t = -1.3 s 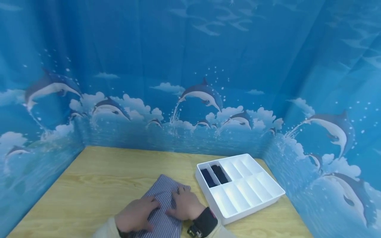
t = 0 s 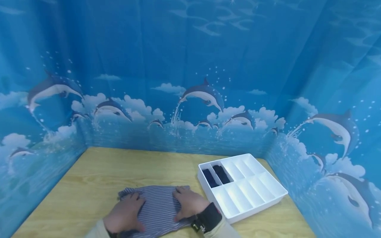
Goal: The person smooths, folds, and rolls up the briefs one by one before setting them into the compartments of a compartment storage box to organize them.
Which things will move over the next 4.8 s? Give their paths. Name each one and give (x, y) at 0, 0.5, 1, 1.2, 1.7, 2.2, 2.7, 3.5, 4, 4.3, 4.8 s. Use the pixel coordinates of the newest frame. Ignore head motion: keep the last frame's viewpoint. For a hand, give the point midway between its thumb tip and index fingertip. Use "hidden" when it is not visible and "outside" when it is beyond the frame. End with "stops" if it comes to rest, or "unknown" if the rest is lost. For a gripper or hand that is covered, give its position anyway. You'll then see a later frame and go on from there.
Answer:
striped boxer briefs: (158, 210) (160, 209) (161, 207) (162, 207) (162, 202) (162, 198) (160, 195) (157, 206) stops
left hand: (145, 214) (148, 209) (148, 211) (148, 211) (162, 227) (153, 210) (137, 206) (139, 190) (142, 203) (141, 201) (140, 200)
right hand: (172, 206) (174, 207) (176, 209) (175, 209) (173, 227) (173, 212) (184, 206) (185, 196) (176, 211) (174, 211) (171, 226)

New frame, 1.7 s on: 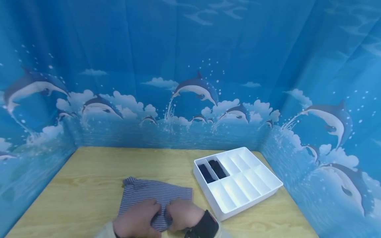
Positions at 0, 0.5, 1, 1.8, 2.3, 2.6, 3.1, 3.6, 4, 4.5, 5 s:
striped boxer briefs: (157, 202) (157, 197) (155, 194) (152, 206) (152, 208) (153, 208) (152, 207) (152, 192) (154, 191) stops
left hand: (159, 227) (149, 210) (131, 206) (133, 190) (137, 203) (136, 201) (135, 200) (142, 206) (148, 213) (153, 223) (151, 213)
right hand: (170, 225) (169, 211) (181, 204) (181, 194) (172, 209) (171, 210) (168, 225) (168, 198) (156, 218) (156, 213) (155, 215)

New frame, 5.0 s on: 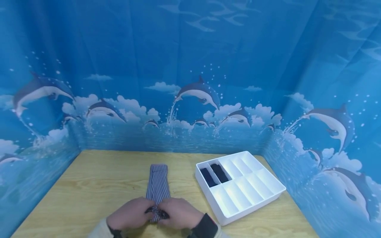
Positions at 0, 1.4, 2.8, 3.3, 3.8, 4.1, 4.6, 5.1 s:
striped boxer briefs: (158, 192) (161, 198) (164, 197) (163, 198) (164, 204) (161, 205) (161, 204) (157, 210)
left hand: (153, 216) (158, 215) (160, 215) (161, 214) (160, 219) (159, 219) (159, 215) (158, 216)
right hand: (157, 218) (160, 220) (159, 213) (158, 212) (160, 214) (159, 217) (160, 209) (155, 214)

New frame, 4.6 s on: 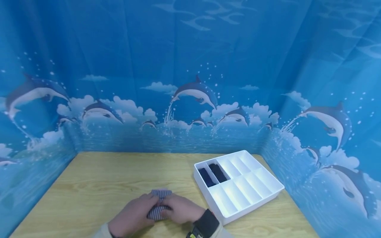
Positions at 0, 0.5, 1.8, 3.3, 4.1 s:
striped boxer briefs: (159, 205) (155, 211) (157, 207) (156, 200) (226, 156)
left hand: (157, 217) (156, 217) (157, 208) (155, 202) (155, 187)
right hand: (158, 210) (154, 216) (155, 207) (157, 202) (226, 156)

